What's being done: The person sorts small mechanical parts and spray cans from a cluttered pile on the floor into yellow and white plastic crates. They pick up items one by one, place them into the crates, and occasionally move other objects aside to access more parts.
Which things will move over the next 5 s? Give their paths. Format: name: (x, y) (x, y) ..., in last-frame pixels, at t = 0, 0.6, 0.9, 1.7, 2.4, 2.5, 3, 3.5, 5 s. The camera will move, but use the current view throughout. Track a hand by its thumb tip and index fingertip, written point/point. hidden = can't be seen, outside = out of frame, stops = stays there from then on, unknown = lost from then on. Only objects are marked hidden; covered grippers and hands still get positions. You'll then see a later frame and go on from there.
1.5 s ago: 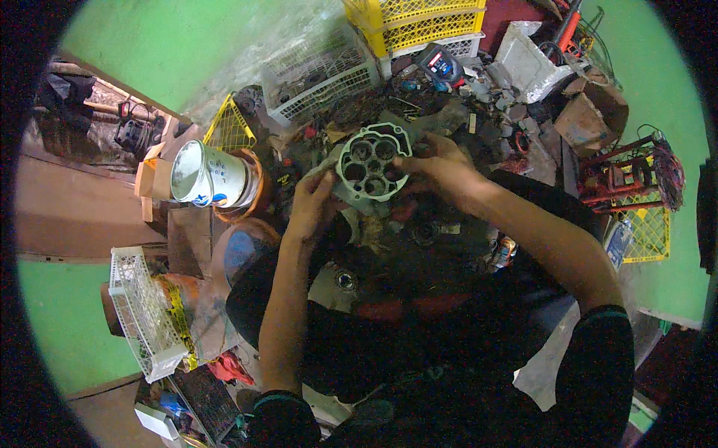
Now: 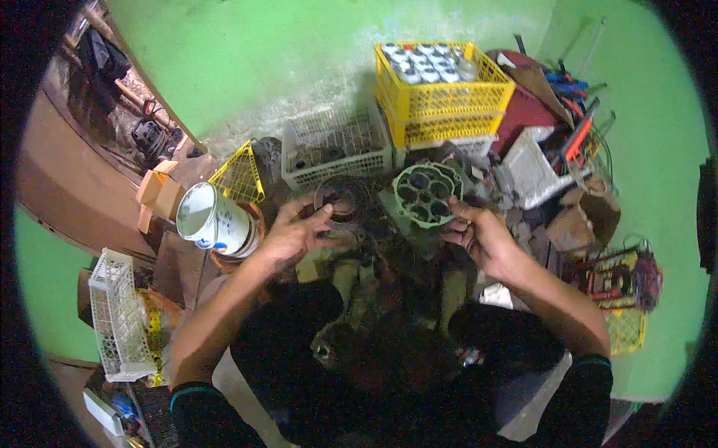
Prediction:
silver round housing with multiple pockets: (427, 194) (364, 150) (361, 135) (361, 147) stops
dark round metal plate: (340, 204) (296, 188) (303, 156) (304, 172) (312, 170) (310, 176) (327, 138) (302, 155) hidden
left hand: (330, 209)/(340, 198) (298, 199)/(294, 180) (308, 171)/(299, 156) (313, 184)/(302, 175) (314, 188)/(308, 174) (308, 196)/(305, 181) (302, 193)/(299, 178) (281, 215)/(278, 205) (308, 305)/(295, 300)
right hand: (454, 202)/(444, 202) (382, 157)/(382, 161) (373, 137)/(380, 135) (376, 143)/(379, 137) (364, 144)/(364, 131) (333, 163)/(339, 157) (326, 133)/(332, 133) (307, 156)/(312, 154) (467, 272)/(457, 260)

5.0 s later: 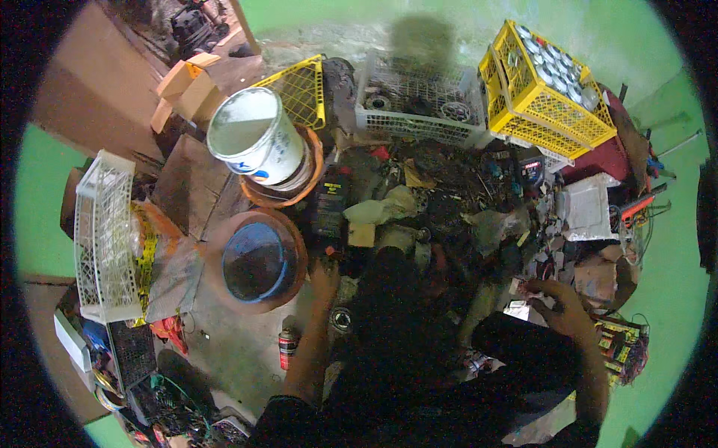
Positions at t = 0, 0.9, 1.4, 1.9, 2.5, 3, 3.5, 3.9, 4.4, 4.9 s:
grey metal pulley disc with center hub: hidden hidden (343, 252) (444, 211) (542, 209) (572, 214) (580, 242) (583, 246) (591, 255) (594, 259)
dark round part with shiny center ring: (341, 320) (341, 320) (341, 320) (341, 320) (341, 320) (341, 320) (355, 312) (366, 305) (370, 301) (397, 258)
left hand: (337, 264)/(322, 253) (365, 261)/(343, 239) (352, 256)/(341, 243) (419, 202)/(407, 178) (473, 177)/(472, 178) (378, 253)/(368, 233) (350, 317)/(337, 291) (364, 320)/(351, 283) (373, 313)/(365, 281) (373, 330)/(390, 310)
right hand: (537, 302)/(533, 287) (564, 314)/(568, 296) (567, 314)/(572, 296) (539, 266)/(551, 232) (539, 190)/(540, 177) (577, 199)/(580, 194) (587, 227)/(591, 220) (590, 229)/(593, 225) (598, 242)/(599, 237) (602, 246)/(603, 242)

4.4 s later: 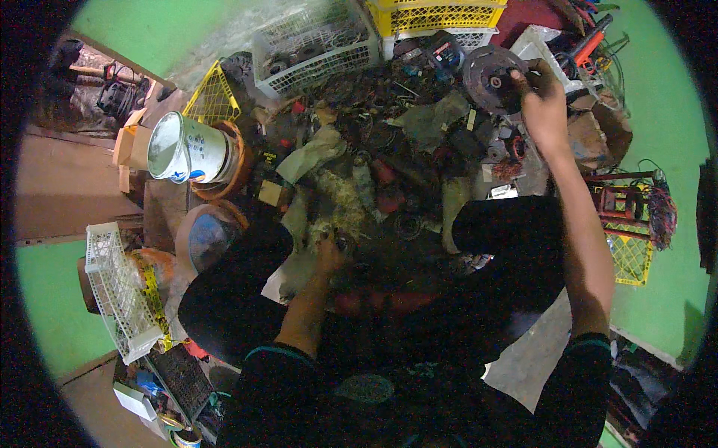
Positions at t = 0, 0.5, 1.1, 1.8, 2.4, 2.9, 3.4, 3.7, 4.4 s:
grey metal pulley disc with center hub: (495, 81) (505, 84) (489, 83) (373, 62) (337, 39) (329, 37) stops
dark round part with shiny center ring: (340, 241) (343, 190) stops
black cylindrical metal part: hidden hidden (334, 187) (271, 95) (284, 117) (282, 117) (273, 94) (282, 41) (282, 62)
left hand: (355, 253)/(334, 226) (361, 269)/(370, 244) (343, 199)/(318, 178) (282, 111)/(255, 85) (295, 122)/(275, 113) (295, 128)/(266, 108) (287, 112)/(258, 84) (284, 115)/(264, 93) (274, 136)/(267, 124)
right hand: (514, 71)/(517, 67) (524, 73)/(527, 71) (505, 73)/(512, 64) (400, 62)/(393, 57) (359, 43)/(363, 35) (345, 53)/(337, 41) (272, 109)/(265, 82) (278, 57)/(281, 38) (284, 59)/(288, 53)

